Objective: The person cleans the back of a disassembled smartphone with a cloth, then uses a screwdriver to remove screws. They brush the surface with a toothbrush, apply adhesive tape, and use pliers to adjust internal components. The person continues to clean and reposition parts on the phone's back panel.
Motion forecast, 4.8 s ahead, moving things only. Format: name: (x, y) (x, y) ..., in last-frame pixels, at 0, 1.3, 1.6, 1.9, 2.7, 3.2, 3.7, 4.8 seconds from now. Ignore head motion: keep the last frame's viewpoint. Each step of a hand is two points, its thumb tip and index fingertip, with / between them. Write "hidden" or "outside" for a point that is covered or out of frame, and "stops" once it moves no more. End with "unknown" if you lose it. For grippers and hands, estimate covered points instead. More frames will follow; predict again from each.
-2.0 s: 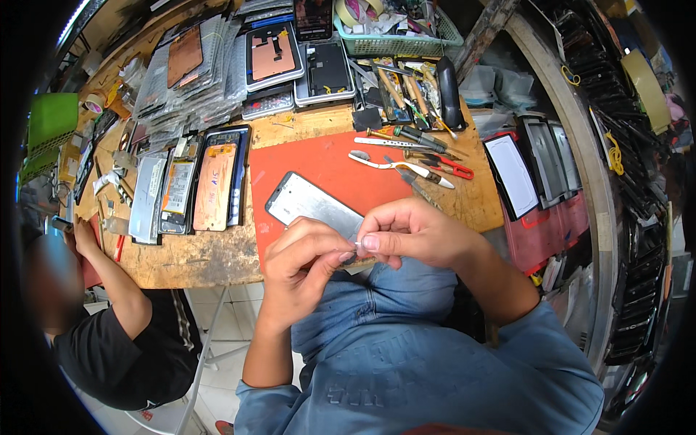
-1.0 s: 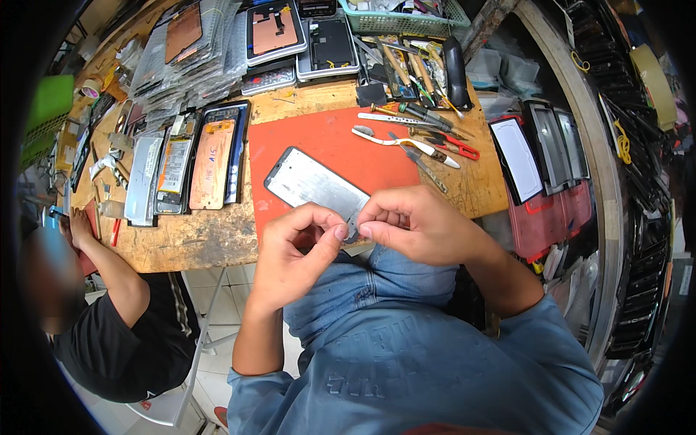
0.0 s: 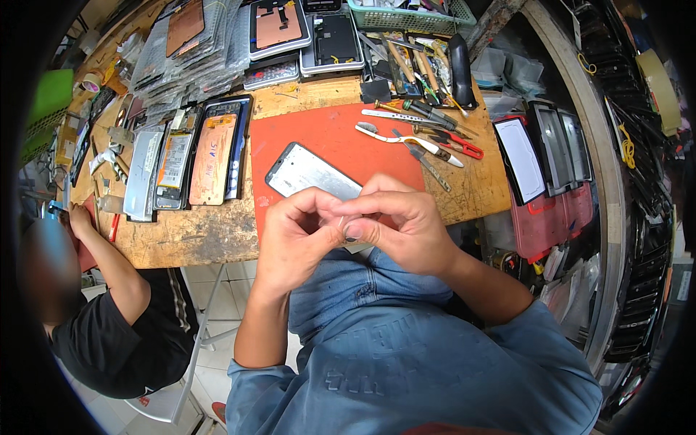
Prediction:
phone frame with silver back plate: (313, 178) (313, 178) (313, 178) (313, 178) (317, 186) (322, 189) stops
long clear tape strip: (344, 222) (367, 193) (368, 193) (369, 193) hidden hidden hidden (421, 232)
left hand: (345, 217)/(344, 211) (254, 192)/(255, 184) (258, 192)/(260, 183) (268, 188)/(275, 168) (278, 196)/(288, 156) (284, 200)/(299, 161) (298, 213)/(326, 184) (315, 238)/(350, 196)
right hand: (345, 227)/(335, 210) (308, 164)/(324, 181) (307, 164)/(323, 180) (307, 164)/(323, 180) (309, 172)/(330, 190) (363, 208)/(377, 227) (387, 220)/(399, 237) (439, 225)/(447, 238)

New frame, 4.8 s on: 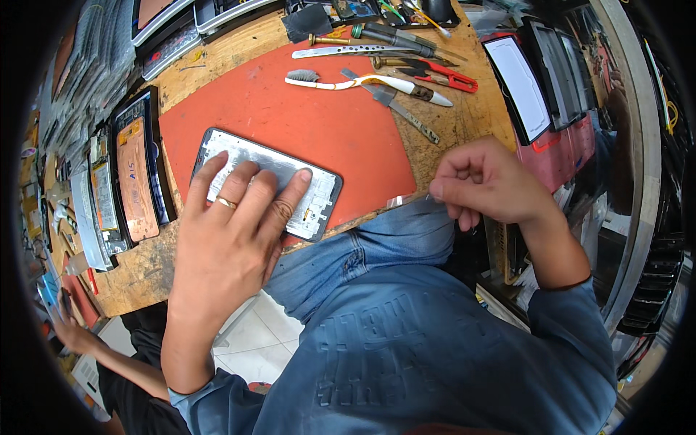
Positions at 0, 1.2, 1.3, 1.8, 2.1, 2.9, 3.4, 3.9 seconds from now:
small rectangular razor blade: (383, 97) hidden hidden hidden hidden hidden hidden (312, 99)
white and orange toothbrush: (371, 79) (360, 73) (358, 74) (362, 66) (359, 68) (374, 72) stops
left hand: (276, 234)/(303, 173) (226, 187)/(212, 150) (267, 200)/(253, 160) (225, 184)/(208, 148) (316, 227)/(309, 182) (310, 206)/(260, 141) (306, 208)/(257, 143) (298, 194)/(301, 183)
right hand: (429, 188)/(441, 202) (387, 103)/(375, 92) (387, 95)/(384, 84) (396, 92)/(390, 78) (394, 91)/(385, 76) (345, 162)/(315, 182) (341, 166)/(322, 180) (324, 102)/(305, 95)

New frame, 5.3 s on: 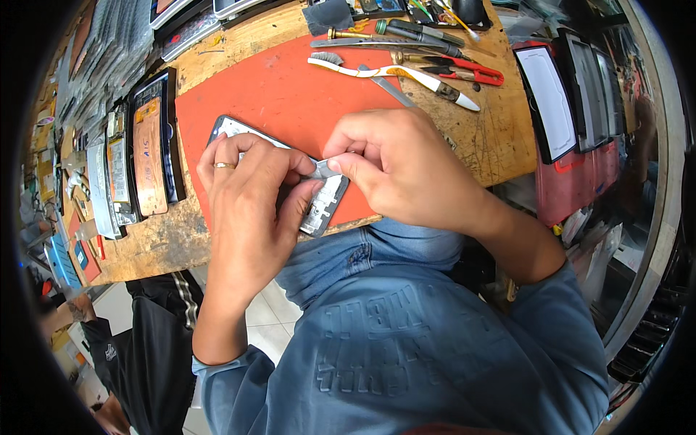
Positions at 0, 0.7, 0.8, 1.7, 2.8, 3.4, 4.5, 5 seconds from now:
small rectangular razor blade: (325, 169) (373, 140) (369, 127) (382, 128) stops
flat metal pry tool: (391, 90) (391, 90) (390, 89) (407, 99) stops
left hand: (306, 186)/(300, 171) (311, 187)/(314, 173) (310, 200)/(314, 187) (300, 224)/(302, 211) (257, 188)/(252, 184) (259, 191)/(252, 186) (391, 301)/(397, 275) (201, 186)/(195, 182)
right hand: (339, 162)/(337, 162) (379, 143)/(378, 141) (381, 131)/(380, 127) (331, 246)/(331, 178) (366, 259)/(385, 260) (336, 289)/(318, 263) (339, 224)/(319, 159) (332, 222)/(322, 165)

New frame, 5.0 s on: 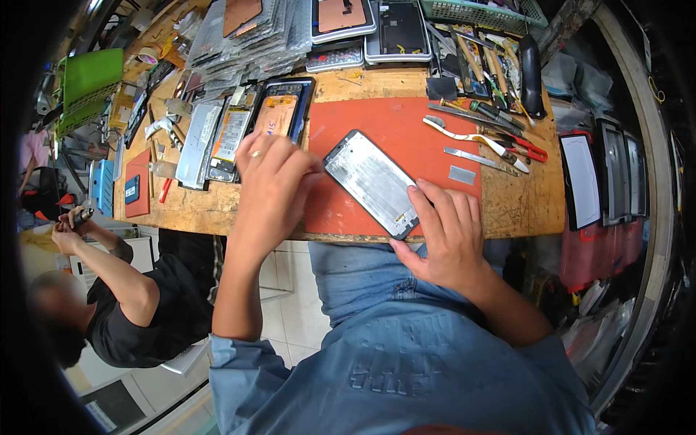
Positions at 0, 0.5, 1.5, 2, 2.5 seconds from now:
left hand: (311, 176)/(312, 169) (312, 171)/(303, 165) (319, 165)/(321, 157) stops

